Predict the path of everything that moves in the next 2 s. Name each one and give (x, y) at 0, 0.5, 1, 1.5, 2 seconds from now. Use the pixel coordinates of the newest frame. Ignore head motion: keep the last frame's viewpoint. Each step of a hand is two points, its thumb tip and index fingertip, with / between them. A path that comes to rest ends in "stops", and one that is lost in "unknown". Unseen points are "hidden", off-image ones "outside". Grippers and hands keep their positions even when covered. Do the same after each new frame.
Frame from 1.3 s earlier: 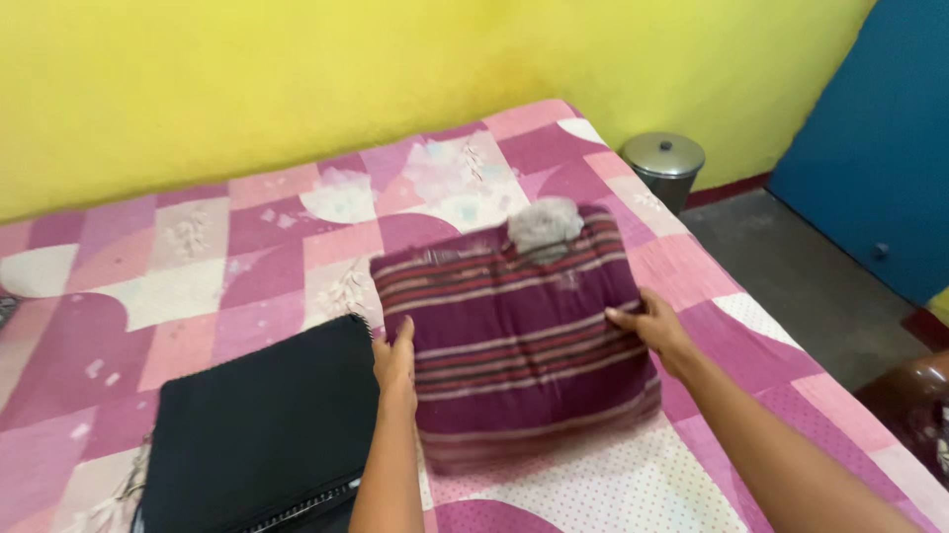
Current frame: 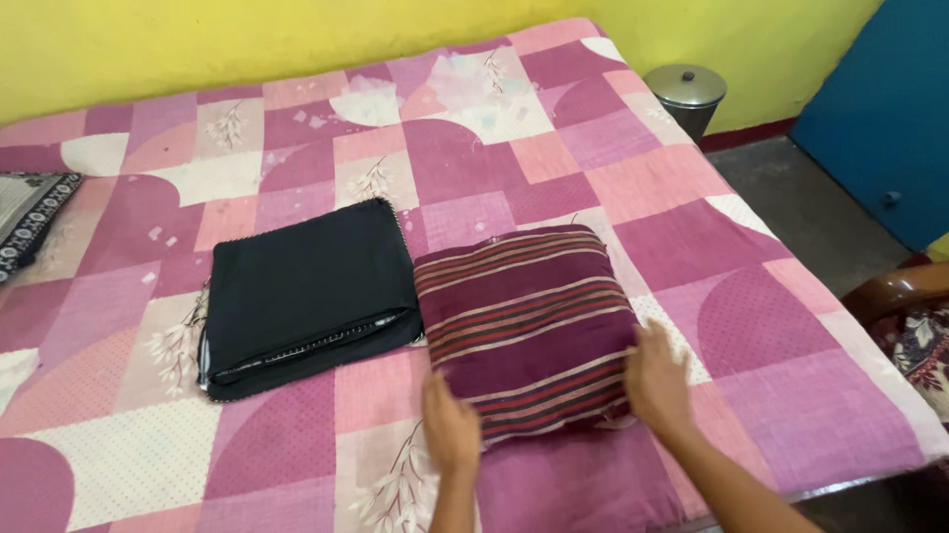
left hand: (455, 400)/(431, 370) (457, 395)/(429, 368) (496, 336)/(478, 306) (504, 297)/(491, 275) (499, 273)/(486, 260)
right hand: (631, 348)/(643, 322) (628, 341)/(641, 314) (546, 323)/(546, 290) (504, 282)/(502, 260) (500, 259)/(499, 252)

